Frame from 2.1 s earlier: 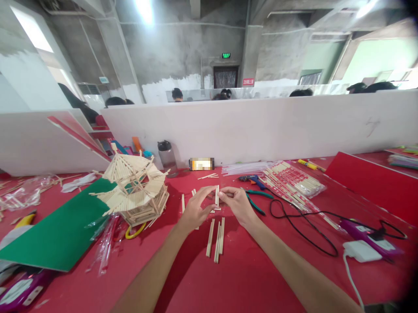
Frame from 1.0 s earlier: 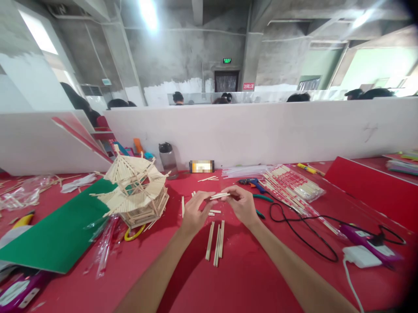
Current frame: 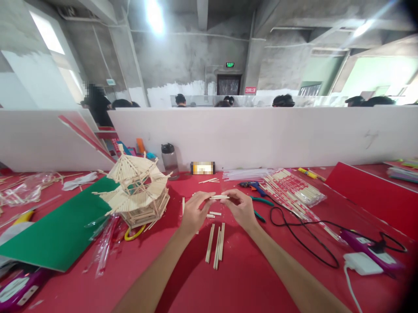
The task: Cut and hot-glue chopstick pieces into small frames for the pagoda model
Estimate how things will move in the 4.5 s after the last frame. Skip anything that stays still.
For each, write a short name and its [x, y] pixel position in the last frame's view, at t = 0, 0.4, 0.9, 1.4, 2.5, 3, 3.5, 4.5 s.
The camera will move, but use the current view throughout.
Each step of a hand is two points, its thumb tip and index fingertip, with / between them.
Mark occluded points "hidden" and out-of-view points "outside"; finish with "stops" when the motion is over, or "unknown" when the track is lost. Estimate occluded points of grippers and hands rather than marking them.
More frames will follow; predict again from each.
short chopstick piece: [219, 197] [219, 196] [218, 199] [218, 198] [219, 201] [218, 199] [218, 200] [221, 205]
left hand: [213, 201]/[215, 195] [213, 200]/[214, 195] [213, 201]/[215, 199] [214, 201]/[215, 199] [215, 205]/[218, 201] [215, 203]/[216, 199] [215, 202]/[216, 200] [204, 215]/[206, 216]
right hand: [222, 200]/[223, 196] [221, 199]/[222, 196] [220, 201]/[218, 199] [219, 201]/[218, 199] [222, 202]/[219, 201] [221, 200]/[221, 197] [219, 201]/[219, 200] [221, 205]/[223, 207]

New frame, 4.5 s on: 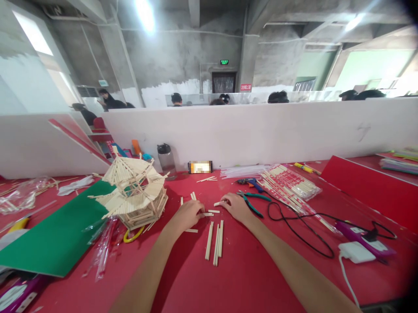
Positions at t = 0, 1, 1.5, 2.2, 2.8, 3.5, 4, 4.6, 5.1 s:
short chopstick piece: hidden [216, 199] [214, 198] [214, 199] [216, 198] [227, 218] stops
short chopstick piece: [208, 214] [216, 200] [215, 199] [214, 199] hidden hidden hidden hidden hidden
short chopstick piece: [191, 230] [191, 230] [191, 230] [191, 230] [191, 230] [193, 229] [181, 213] [211, 201] [208, 197]
left hand: [203, 214]/[204, 215] [213, 203]/[214, 201] [212, 201]/[213, 199] [212, 201]/[213, 200] [209, 203]/[211, 198] [191, 233]/[193, 228] [192, 197]/[193, 197] [212, 204]/[213, 199] [209, 202]/[207, 199]
right hand: [219, 203]/[221, 205] [219, 201]/[217, 200] [217, 201]/[217, 197] [216, 200]/[216, 198] [219, 198]/[216, 198] [223, 209]/[224, 211] [219, 209]/[216, 211] [213, 205]/[211, 202] [215, 205]/[216, 207]

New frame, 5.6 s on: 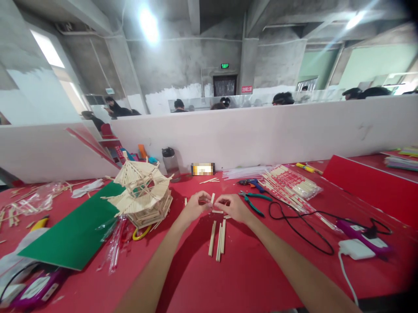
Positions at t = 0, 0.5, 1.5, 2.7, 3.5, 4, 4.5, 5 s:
short chopstick piece: hidden [261, 179] [232, 194] [226, 197] [223, 201] [222, 200] [221, 203] [220, 206]
short chopstick piece: [212, 199] [205, 194] [216, 198] [190, 205] [206, 198] [204, 207] [203, 214] [202, 224]
left hand: [215, 206]/[210, 202] [207, 197]/[205, 195] [214, 200]/[212, 199] [195, 201]/[194, 194] [210, 205]/[211, 190] [203, 209]/[209, 200] [206, 210]/[208, 211] [213, 203]/[216, 205]
right hand: [215, 205]/[215, 208] [254, 176]/[252, 177] [232, 198]/[227, 191] [228, 195]/[230, 196] [224, 200]/[223, 202] [224, 198]/[225, 198] [223, 202]/[223, 199] [221, 203]/[222, 201]

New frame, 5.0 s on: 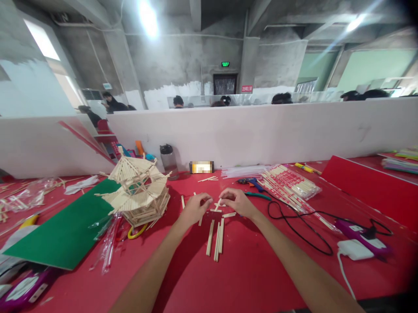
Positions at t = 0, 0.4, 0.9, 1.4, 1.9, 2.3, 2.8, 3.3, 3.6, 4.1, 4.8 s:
left hand: [211, 201]/[214, 203] [220, 202]/[216, 204] [215, 204]/[213, 207] [215, 201]/[214, 207] [212, 199]/[208, 199] [215, 201]/[212, 202] [215, 202]/[211, 201] [210, 199]/[209, 200] [215, 199]/[208, 197] [211, 201]/[209, 200] [210, 196]/[208, 199]

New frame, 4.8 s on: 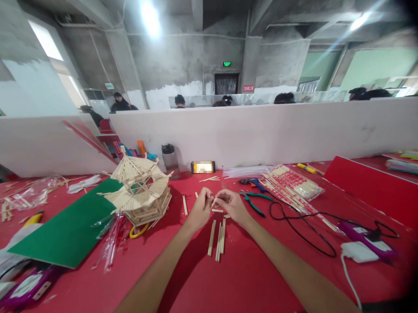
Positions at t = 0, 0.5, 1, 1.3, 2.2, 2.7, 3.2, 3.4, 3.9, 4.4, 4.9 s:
short chopstick piece: [213, 203] [213, 206] [216, 207] [214, 208] [221, 203] [220, 203] [222, 200] [224, 198] [228, 195] [228, 198] hidden
short chopstick piece: [201, 220] [201, 220] [201, 220] [201, 220] [201, 220] [201, 220] [201, 220] [201, 220] [205, 216] [208, 210] [210, 202]
left hand: [212, 197]/[209, 200] [216, 198]/[209, 195] [214, 199]/[209, 194] [210, 196]/[205, 192] [182, 193]/[181, 196] [177, 201]/[179, 202] [180, 197]/[184, 195] [188, 197]/[191, 197] [203, 225]/[208, 207] [208, 219]/[211, 201] [213, 210]/[214, 192]
right hand: [215, 200]/[217, 199] [215, 201]/[218, 200] [215, 204]/[215, 200] [213, 208]/[212, 203] [222, 201]/[219, 196] [222, 201]/[219, 197] [224, 197]/[221, 192] [224, 195]/[223, 191] [227, 192]/[227, 189] [227, 197]/[224, 195] [219, 199]/[217, 197]

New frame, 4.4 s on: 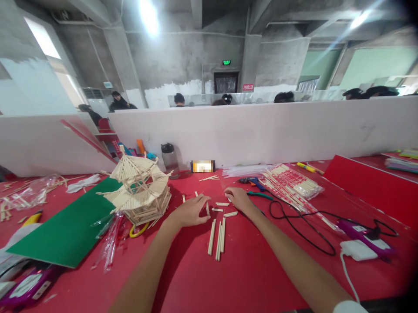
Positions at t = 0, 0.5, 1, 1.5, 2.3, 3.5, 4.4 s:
blue hot glue gun: [255, 181] [255, 181] [255, 181] [255, 181] [255, 181] [251, 170] [244, 176]
short chopstick piece: [208, 210] [211, 201] [215, 200] [216, 201] [209, 198] [210, 194] [208, 194]
left hand: [208, 218]/[211, 201] [213, 209]/[214, 191] [218, 211]/[217, 189] [218, 211]/[216, 193] [210, 206]/[209, 192] [211, 202]/[208, 186] [209, 201]/[207, 186]
right hand: [227, 196]/[224, 195] [219, 199]/[217, 196] [215, 203]/[216, 203] [217, 204]/[215, 202] [257, 186]/[254, 184] [252, 186]/[249, 178] [244, 188]/[246, 187]

